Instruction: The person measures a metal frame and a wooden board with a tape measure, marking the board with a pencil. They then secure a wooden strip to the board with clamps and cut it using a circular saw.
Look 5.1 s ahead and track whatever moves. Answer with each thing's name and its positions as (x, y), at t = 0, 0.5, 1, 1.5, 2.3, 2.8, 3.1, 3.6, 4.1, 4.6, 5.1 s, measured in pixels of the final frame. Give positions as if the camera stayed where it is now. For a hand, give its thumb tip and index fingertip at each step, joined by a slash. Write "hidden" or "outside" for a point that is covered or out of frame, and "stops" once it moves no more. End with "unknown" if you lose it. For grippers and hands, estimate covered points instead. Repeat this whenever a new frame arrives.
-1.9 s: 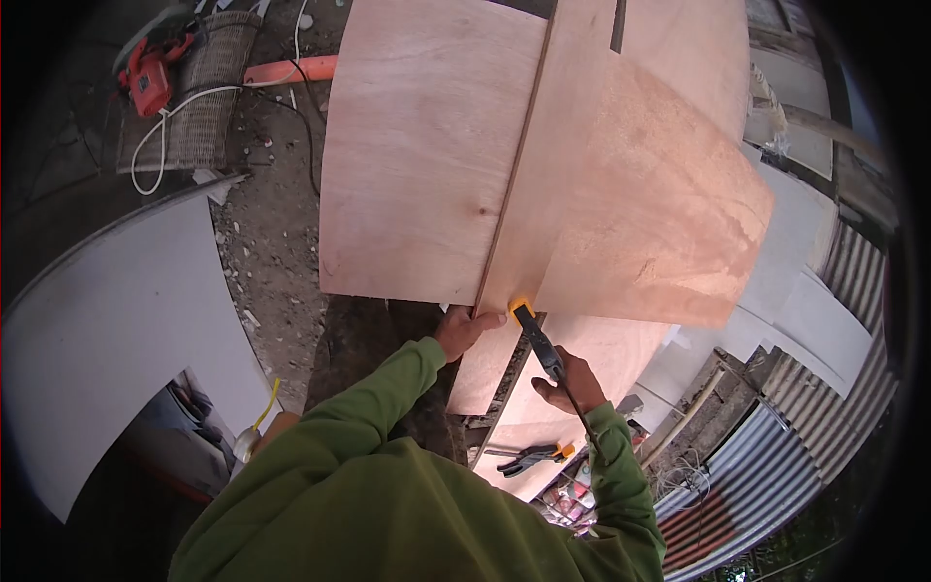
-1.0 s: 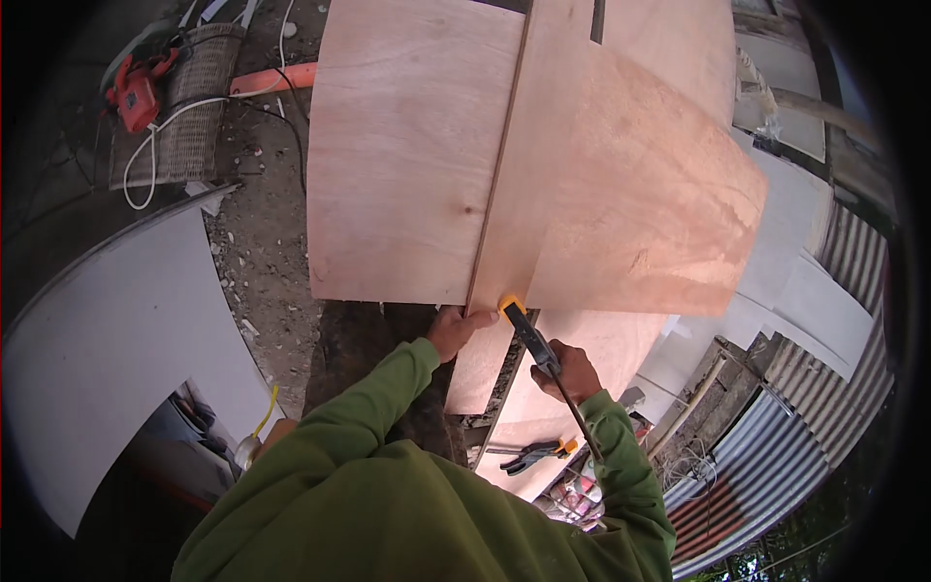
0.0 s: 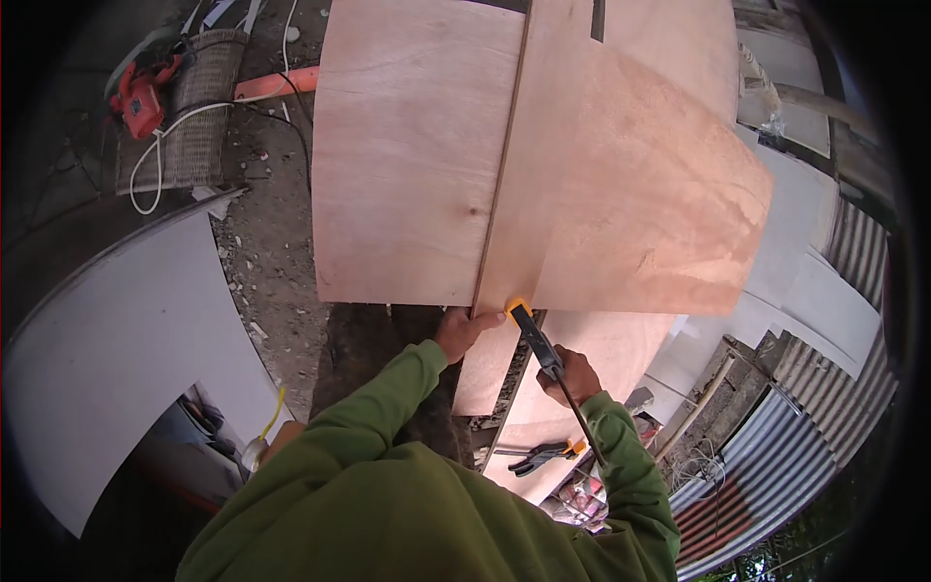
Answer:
black bar clamp with orange pads: (540, 455) (540, 455) (540, 455) (540, 455) (540, 455) (545, 450) (548, 450) (748, 405) (755, 83) (730, 63) (709, 69)
left hand: (499, 317)/(499, 307) (498, 319)/(498, 309) (499, 318)/(498, 303) (499, 316)/(498, 313) (489, 312)/(489, 309) (447, 351)/(435, 337) (438, 367)/(428, 361) outside (534, 3)/(533, 13) (533, 1)/(528, 12) (529, 6)/(524, 12)
right hand: (545, 375)/(555, 367) (542, 375)/(553, 365) (542, 379)/(552, 359) (540, 381)/(552, 369) (628, 428)/(625, 427) (525, 459)/(549, 458) (531, 459)/(552, 457) (727, 427)/(731, 383) (726, 78)/(719, 70) (706, 65)/(702, 63) (685, 77)/(685, 70)

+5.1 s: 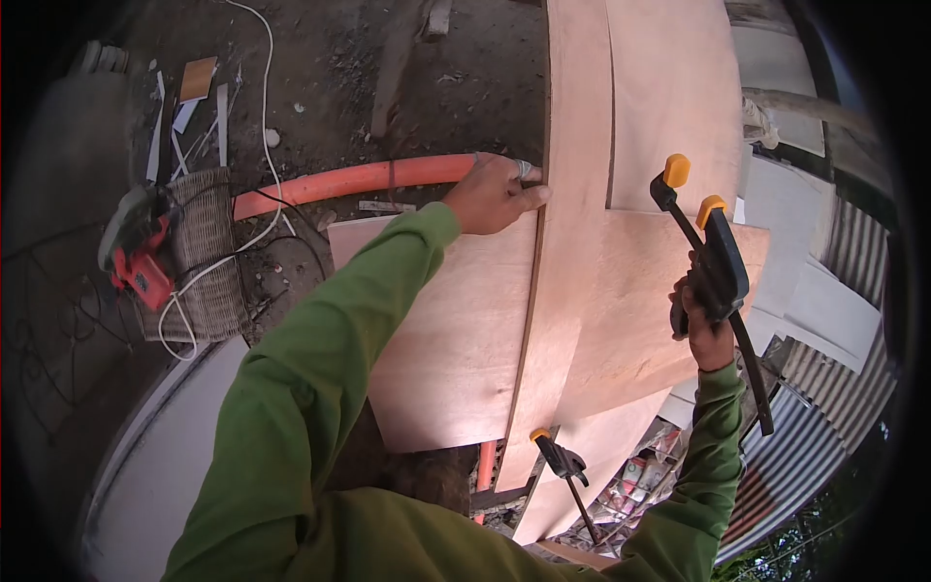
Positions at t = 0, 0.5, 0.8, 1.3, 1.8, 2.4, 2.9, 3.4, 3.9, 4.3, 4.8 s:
black bar clamp with orange pads: (716, 274) (705, 268) (699, 278) (666, 263) (666, 259) (643, 237) (639, 225) (647, 236) (649, 248) (646, 232) (644, 232)
left hand: (539, 193)/(533, 193) (546, 190)/(538, 189) (539, 188)/(529, 194) (546, 181)/(540, 193) (544, 181)/(540, 196) (546, 181)/(545, 193) (554, 195)/(534, 202) (556, 187)/(531, 207) (557, 191)/(526, 208) (553, 190)/(525, 207) (553, 190)/(517, 207)
right hand: (689, 293)/(693, 260) (685, 293)/(687, 264) (716, 297)/(712, 245) (701, 249)/(675, 220) (691, 241)/(672, 218) (680, 219)/(649, 202) (678, 226)/(648, 200) (683, 232)/(654, 199) (687, 254)/(646, 217) (675, 236)/(639, 205) (665, 224)/(642, 207)

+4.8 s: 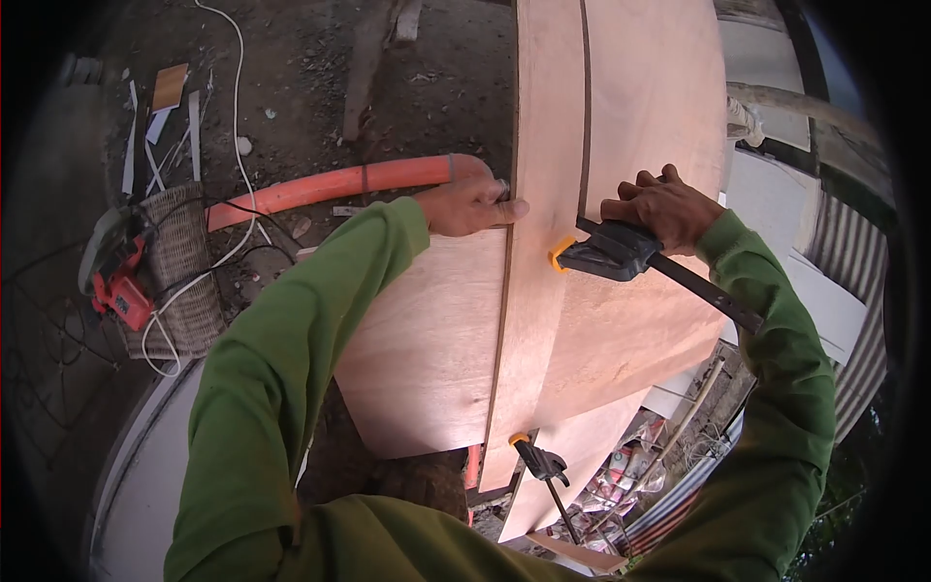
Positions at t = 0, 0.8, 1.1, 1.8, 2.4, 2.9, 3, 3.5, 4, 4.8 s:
right hand: (641, 240)/(616, 223) (655, 284)/(617, 230) (649, 276)/(608, 225) (653, 234)/(631, 205) (643, 226)/(631, 199) (639, 222)/(631, 199) (639, 223)/(632, 201) (639, 224)/(631, 204) stops

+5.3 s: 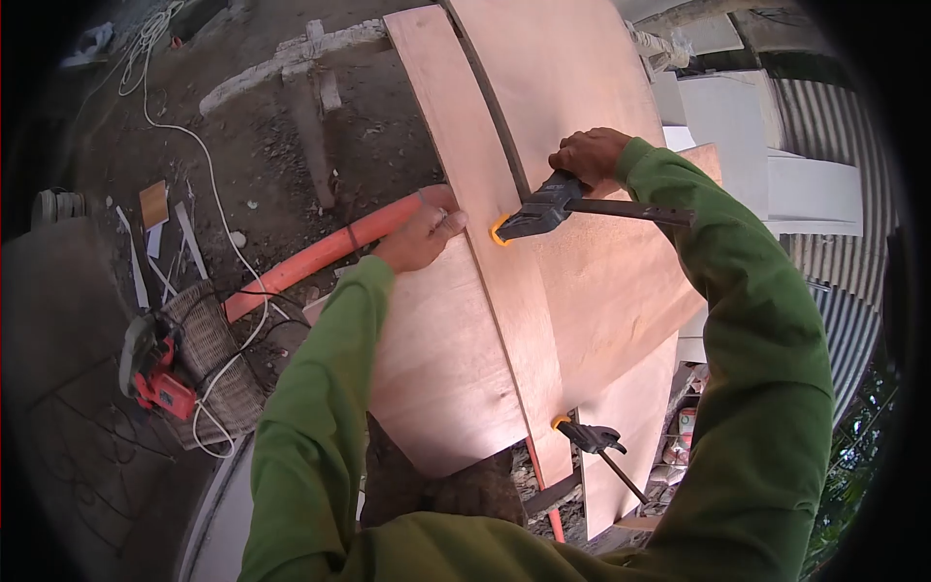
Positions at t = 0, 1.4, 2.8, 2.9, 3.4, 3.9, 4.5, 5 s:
black bar clamp with orange pads: (547, 207) hidden (564, 195) stops

